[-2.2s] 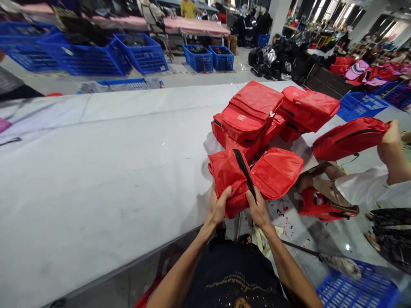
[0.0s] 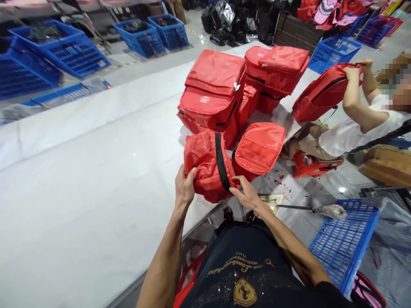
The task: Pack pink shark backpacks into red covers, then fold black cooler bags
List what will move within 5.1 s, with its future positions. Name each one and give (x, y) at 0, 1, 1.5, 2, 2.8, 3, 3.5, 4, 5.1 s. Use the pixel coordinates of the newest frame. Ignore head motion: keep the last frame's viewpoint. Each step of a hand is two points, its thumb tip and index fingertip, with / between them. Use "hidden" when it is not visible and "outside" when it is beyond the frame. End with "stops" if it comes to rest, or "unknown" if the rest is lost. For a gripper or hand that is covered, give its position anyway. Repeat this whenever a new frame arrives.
pink shark backpack with red lining: (209, 164) (214, 173) (214, 182) (256, 220) (324, 221) (328, 213) (326, 203) (320, 206) (319, 206)
left hand: (195, 167)/(196, 164) (187, 179)/(187, 174) unknown
right hand: (231, 188)/(230, 181) (254, 171)/(257, 182) (253, 178)/(260, 162) (274, 196)/(267, 190) (365, 236)/(353, 235) (355, 216)/(353, 225) (343, 187)/(342, 200) (344, 197)/(344, 210) (358, 204)/(352, 218)

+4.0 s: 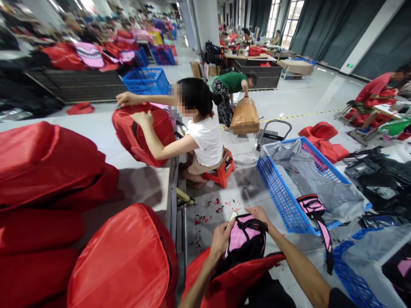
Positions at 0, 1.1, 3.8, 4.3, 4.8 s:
pink shark backpack with red lining: (236, 257) (236, 258) outside (225, 290) (228, 264)
left hand: (235, 217)/(230, 232) (206, 234)/(201, 246) unknown
right hand: (244, 206)/(255, 214) (251, 207)/(261, 221) outside (242, 225)/(253, 225) (235, 191)/(247, 197)

